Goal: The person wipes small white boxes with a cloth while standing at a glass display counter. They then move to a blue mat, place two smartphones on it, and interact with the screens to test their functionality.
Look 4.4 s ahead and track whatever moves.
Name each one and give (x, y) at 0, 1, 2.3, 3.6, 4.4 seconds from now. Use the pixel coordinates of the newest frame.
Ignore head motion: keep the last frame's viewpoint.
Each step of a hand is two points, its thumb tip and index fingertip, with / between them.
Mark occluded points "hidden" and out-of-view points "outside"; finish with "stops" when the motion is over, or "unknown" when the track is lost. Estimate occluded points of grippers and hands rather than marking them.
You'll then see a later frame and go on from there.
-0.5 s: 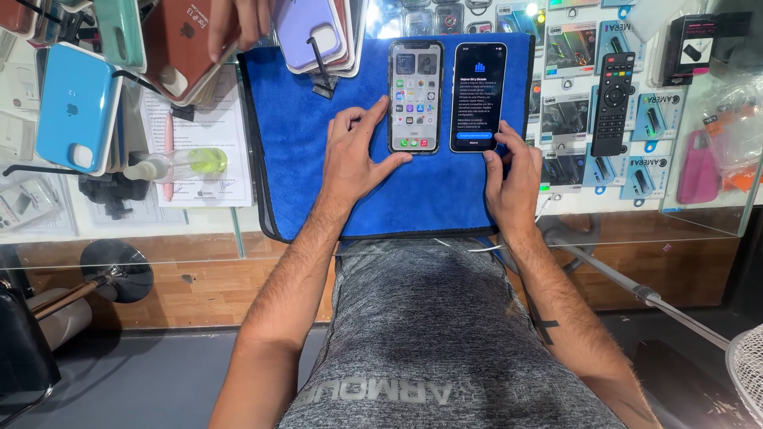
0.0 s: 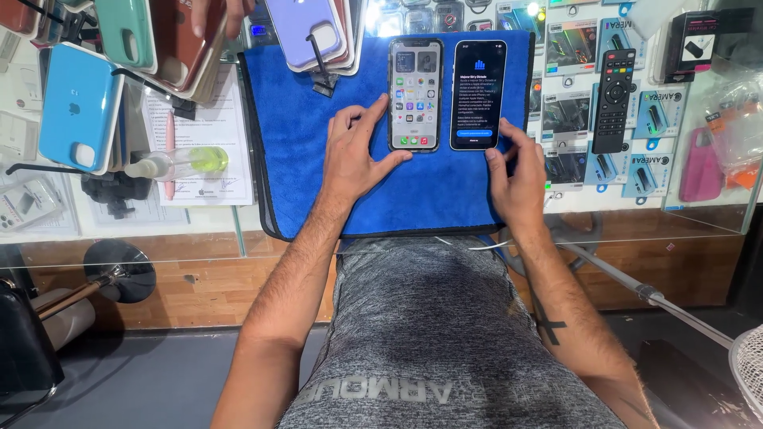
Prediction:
white charging cable: (489, 247) (511, 249) hidden hidden hidden
left hand: (409, 154)/(382, 97) (492, 214)/(487, 204) (523, 293)/(509, 278) (507, 299)/(491, 285) (511, 295)/(494, 286)
right hand: (492, 147)/(504, 131) (540, 213)/(544, 224) (491, 167)/(486, 143) (462, 180)/(469, 205) (455, 180)/(460, 198)

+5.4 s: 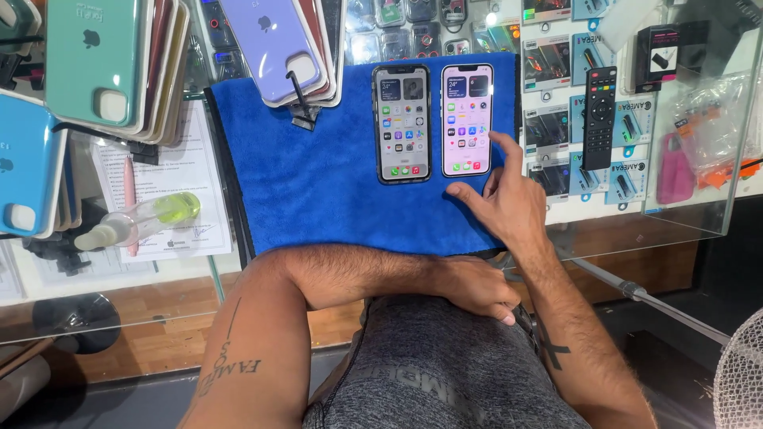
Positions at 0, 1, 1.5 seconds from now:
left hand: (515, 322)/(495, 313) (508, 329)/(491, 316) (489, 341)/(492, 320)
right hand: (450, 187)/(495, 134) (477, 190)/(495, 180) (440, 182)/(485, 142)

